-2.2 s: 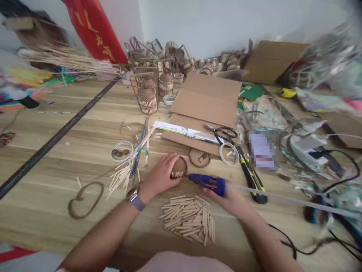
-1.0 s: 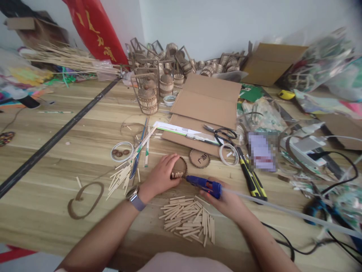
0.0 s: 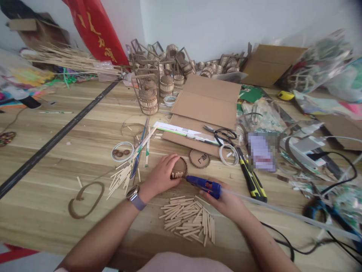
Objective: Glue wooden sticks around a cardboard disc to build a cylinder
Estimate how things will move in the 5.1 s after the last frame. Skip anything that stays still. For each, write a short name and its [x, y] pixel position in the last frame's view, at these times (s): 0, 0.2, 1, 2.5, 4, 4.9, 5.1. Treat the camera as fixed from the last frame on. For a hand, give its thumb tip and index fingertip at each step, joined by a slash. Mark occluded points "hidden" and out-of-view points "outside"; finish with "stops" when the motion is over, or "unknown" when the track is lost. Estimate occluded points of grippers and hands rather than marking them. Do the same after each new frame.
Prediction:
blue hot glue gun: [207, 186] [206, 186] [225, 163] [225, 164] [225, 164] [226, 165] [221, 167]
right hand: [201, 190]/[201, 190] [201, 190]/[201, 190] [224, 169]/[226, 174] [191, 180]/[186, 181] [185, 176]/[180, 175] [227, 177]/[226, 178] [224, 182]/[219, 181]

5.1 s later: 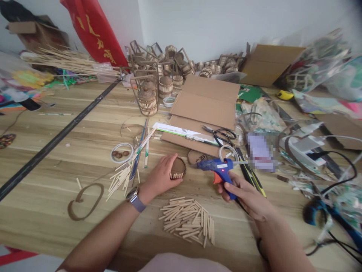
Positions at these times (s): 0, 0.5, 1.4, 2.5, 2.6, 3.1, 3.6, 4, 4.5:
blue hot glue gun: [221, 168] [225, 173] [217, 178] [209, 186] stops
right hand: [223, 182]/[219, 181] [222, 183]/[219, 184] [208, 183]/[207, 183] [201, 190]/[204, 191] stops

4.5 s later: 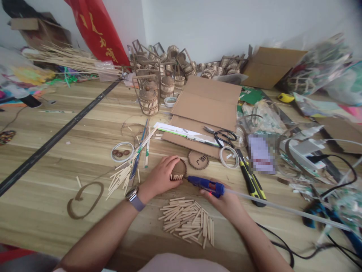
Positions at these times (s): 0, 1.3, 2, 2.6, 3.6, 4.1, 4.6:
blue hot glue gun: [210, 186] [220, 166] [220, 166] [220, 166] [219, 165] [220, 171] [210, 178]
short wooden stick: hidden [176, 194] [184, 177] [183, 176] hidden hidden hidden
right hand: [203, 189]/[203, 189] [186, 196]/[180, 196] [187, 179]/[184, 180] [186, 178]/[183, 179] [216, 172]/[223, 177] [212, 179]/[214, 183] [205, 185]/[206, 187]

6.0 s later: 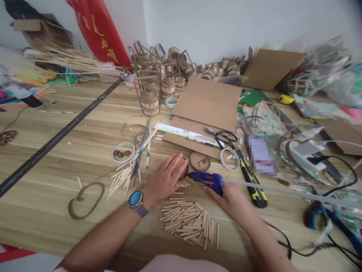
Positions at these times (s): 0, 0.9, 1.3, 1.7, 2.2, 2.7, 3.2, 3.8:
blue hot glue gun: [209, 180] [208, 180] [221, 171] [219, 165] stops
cardboard disc with sticks glued to its rim: [180, 169] [180, 169] [179, 168] [180, 172] [184, 176] [186, 178] [182, 183] [181, 183]
left hand: [187, 186]/[187, 162] [185, 180]/[185, 159] [182, 178]/[182, 155] [189, 185]/[184, 163] [193, 192]/[191, 167] [183, 175]/[179, 158] [188, 180]/[186, 178] [187, 180]/[185, 177]
right hand: [207, 185]/[208, 189] [207, 185]/[207, 183] [213, 176]/[214, 176] [226, 169]/[224, 167] [194, 180]/[195, 190] [197, 178]/[198, 188] [193, 182]/[198, 195] [197, 181]/[193, 188]

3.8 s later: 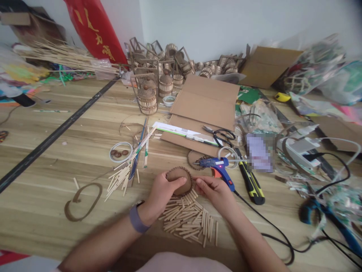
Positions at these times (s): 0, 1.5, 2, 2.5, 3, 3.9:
blue hot glue gun: [218, 166] [218, 166] [218, 166] [218, 165] [229, 162] [210, 186]
cardboard disc with sticks glued to its rim: [180, 181] [184, 186] [181, 186] [175, 183] [172, 180] [172, 178]
left hand: [186, 178]/[184, 176] [178, 172]/[188, 168] [179, 168]/[185, 168] [170, 167]/[179, 165] [167, 164]/[176, 164] [170, 165]/[176, 164]
right hand: [195, 180]/[192, 186] [196, 180]/[195, 181] [195, 180]/[195, 181] [224, 166]/[226, 170] [225, 167]/[226, 171] [207, 192]/[212, 199]

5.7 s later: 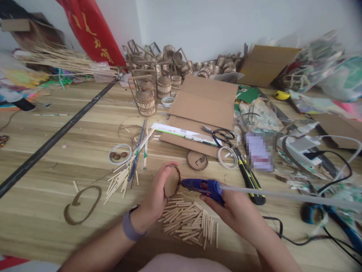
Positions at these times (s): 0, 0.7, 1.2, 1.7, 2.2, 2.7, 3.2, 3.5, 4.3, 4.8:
blue hot glue gun: [205, 187] [225, 174] [213, 167] stops
cardboard disc with sticks glued to its rim: [171, 181] [170, 180] [172, 183] [172, 185] [175, 187] [179, 184] stops
left hand: [168, 168]/[174, 166] [168, 165]/[174, 164] [167, 166]/[176, 166] [166, 166]/[176, 166] [171, 170]/[181, 170] [174, 167]/[182, 163] [186, 180]/[181, 171] [185, 180]/[180, 171] [185, 181]/[179, 171] [183, 182]/[174, 163]
right hand: [205, 194]/[205, 196] [217, 179]/[216, 172] [219, 170]/[220, 171] [194, 188]/[194, 193] [195, 188]/[193, 197] [198, 187]/[196, 195] [197, 188]/[191, 190] [196, 186]/[188, 175] [197, 188]/[186, 179] [195, 187]/[185, 178]

